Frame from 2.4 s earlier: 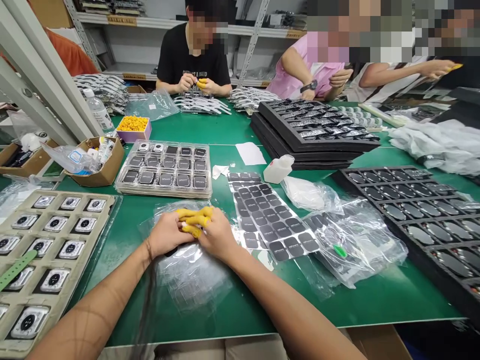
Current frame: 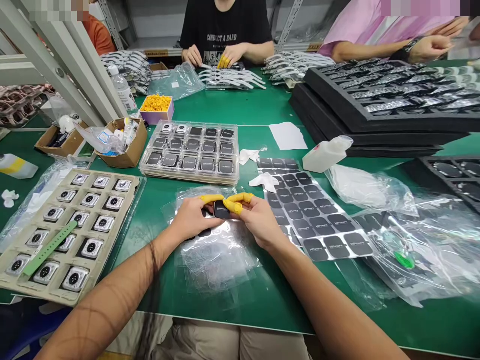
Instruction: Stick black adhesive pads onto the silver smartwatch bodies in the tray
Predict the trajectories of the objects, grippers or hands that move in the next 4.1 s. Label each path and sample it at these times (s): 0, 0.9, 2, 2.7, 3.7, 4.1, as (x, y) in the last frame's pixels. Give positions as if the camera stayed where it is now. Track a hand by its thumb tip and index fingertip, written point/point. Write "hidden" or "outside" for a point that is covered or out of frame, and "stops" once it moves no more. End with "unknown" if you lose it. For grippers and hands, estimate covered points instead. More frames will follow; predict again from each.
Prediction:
silver smartwatch body: (221, 210) (221, 209) (217, 203) (192, 127) (195, 131) (195, 131)
silver smartwatch body: (181, 130) (181, 130) (181, 130) hidden (198, 145) (218, 209)
black adhesive pad: (223, 210) (222, 209) (217, 203) (192, 127) (195, 131) (195, 131)
left hand: (222, 221)/(226, 200) (223, 221)/(225, 200) (223, 217)/(219, 195) (198, 140)/(195, 124) (200, 143)/(201, 145) (230, 223)/(226, 203)
right hand: (225, 203)/(227, 203) (224, 204)/(225, 202) (223, 215)/(219, 190) (210, 227)/(205, 209) (236, 203)/(230, 191) (233, 211)/(223, 210)

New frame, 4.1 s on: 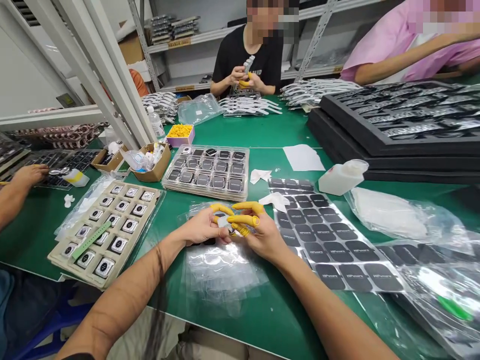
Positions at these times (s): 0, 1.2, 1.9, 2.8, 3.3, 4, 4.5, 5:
silver smartwatch body: (223, 221) (227, 218) (223, 221) (210, 197) (211, 200) (230, 218) (232, 221) (233, 221)
small white wiping cloth: (275, 201) (269, 198) (224, 221) (262, 203) stops
black adhesive pad: (217, 222) (217, 222) (217, 222) (217, 222) (210, 232) (234, 218) stops
left hand: (233, 233)/(233, 217) (234, 232)/(229, 213) (233, 235)/(234, 216) (220, 209)/(210, 188) (222, 212)/(213, 194) (239, 235)/(233, 215) stops
right hand: (238, 225)/(229, 222) (254, 209)/(263, 204) (234, 218)/(233, 219) (223, 227)/(221, 220) (225, 232)/(214, 233) (238, 214)/(242, 213) (234, 216)/(237, 215) (233, 216)/(238, 215)

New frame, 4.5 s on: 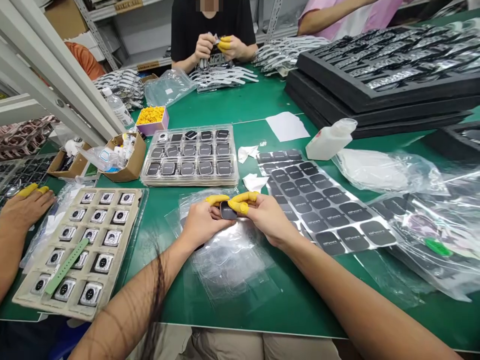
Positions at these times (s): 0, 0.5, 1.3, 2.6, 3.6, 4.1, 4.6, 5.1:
silver smartwatch body: (227, 210) (228, 210) (227, 210) (169, 142) (174, 140) stops
silver smartwatch body: (163, 137) (163, 137) (163, 137) hidden (237, 214) (225, 206) stops
small white wiping cloth: (255, 182) (255, 182) (255, 182) (255, 182) (255, 182) (255, 182) (260, 187) (224, 209)
black adhesive pad: (229, 210) (229, 211) (227, 210) (169, 142) (174, 140) stops
left hand: (235, 222)/(231, 202) (234, 222)/(230, 203) (237, 226)/(227, 205) (175, 141)/(171, 134) (238, 216)/(228, 194) (238, 218)/(229, 199) (237, 215)/(225, 193) (233, 219)/(229, 197)
right hand: (229, 206)/(231, 203) (228, 206)/(232, 203) (227, 201)/(227, 199) (216, 257)/(216, 247) unknown

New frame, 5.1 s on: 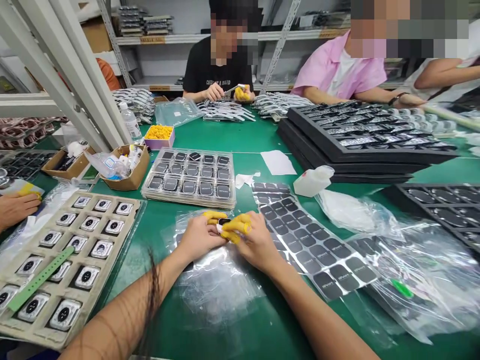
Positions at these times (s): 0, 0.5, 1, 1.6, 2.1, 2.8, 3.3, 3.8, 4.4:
silver smartwatch body: (223, 225) (226, 223) (213, 209) (207, 205) (204, 205) (209, 207) (211, 210) (218, 212) (206, 204)
small white wiping cloth: (221, 229) (241, 214) (246, 216) stops
black adhesive pad: hidden hidden (215, 234) (215, 234) (215, 234) (215, 234) (220, 230) (213, 226) (250, 234)
left hand: (229, 240)/(227, 218) (232, 235)/(224, 216) (226, 221)/(215, 206) (218, 216)/(208, 198) (217, 214)/(204, 198) (219, 217)/(208, 200) (219, 222)/(209, 203) (226, 226)/(216, 205) (209, 213)/(198, 203)
right hand: (230, 225)/(226, 224) (240, 215)/(240, 217) (239, 220)/(239, 213) (220, 229)/(219, 219) (215, 236)/(219, 219) (215, 235)/(216, 222) (218, 227)/(219, 223) (223, 224)/(219, 222) (253, 229)/(247, 221)

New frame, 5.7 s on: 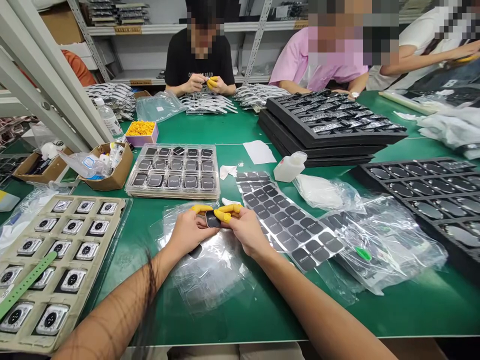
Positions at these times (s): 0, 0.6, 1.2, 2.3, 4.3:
silver smartwatch body: (212, 219) (212, 219) (210, 216) (145, 147) hidden
silver smartwatch body: (107, 208) (107, 208) (107, 208) hidden (185, 182)
beige watch tray: (51, 264) (51, 264) (51, 264) (51, 264) (120, 189)
green watch strap: (26, 283) (26, 283) (26, 283) hidden (80, 188)
black adhesive pad: (213, 219) (213, 219) (210, 216) (146, 147) hidden
left hand: (219, 230)/(213, 214) (219, 230)/(213, 214) (219, 229)/(210, 209) (152, 153)/(148, 138) (80, 179)/(88, 190)
right hand: (215, 214)/(217, 212) (215, 213)/(218, 212) (211, 233)/(203, 209) (197, 245)/(190, 227) (232, 202)/(216, 190)

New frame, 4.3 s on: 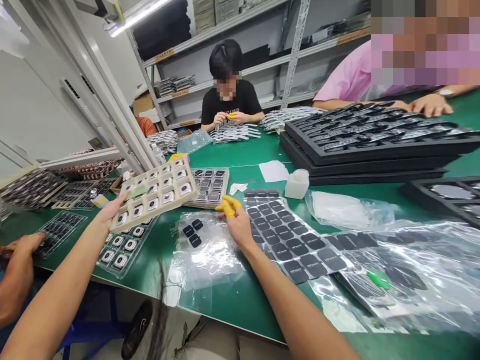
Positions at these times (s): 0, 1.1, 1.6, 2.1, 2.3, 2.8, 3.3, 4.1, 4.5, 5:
silver smartwatch body: (185, 189) (210, 193) (210, 193) (210, 193) (211, 192) (204, 186) (189, 212) (196, 215) stops
beige watch tray: (154, 192) (194, 187) (196, 185) stops
green watch strap: (138, 192) hidden (163, 243) stops
small white wiping cloth: (235, 213) (235, 213) (235, 213) (235, 213) (235, 213) (235, 213) (215, 218) (214, 218) (227, 215) (211, 220)
left hand: (139, 187)/(142, 194) (169, 212)/(165, 212) (172, 198)/(166, 198) (207, 193)/(206, 191) (214, 196)/(214, 193) (212, 191)/(215, 190) (205, 231)/(211, 215) (212, 234)/(210, 221) stops
right hand: (222, 207)/(216, 199) (221, 211)/(221, 200) (220, 213)/(217, 203) (223, 211)/(221, 208) (222, 216)/(220, 212) (204, 226)/(204, 219) (212, 218)/(211, 220) (211, 217)/(213, 220) stops

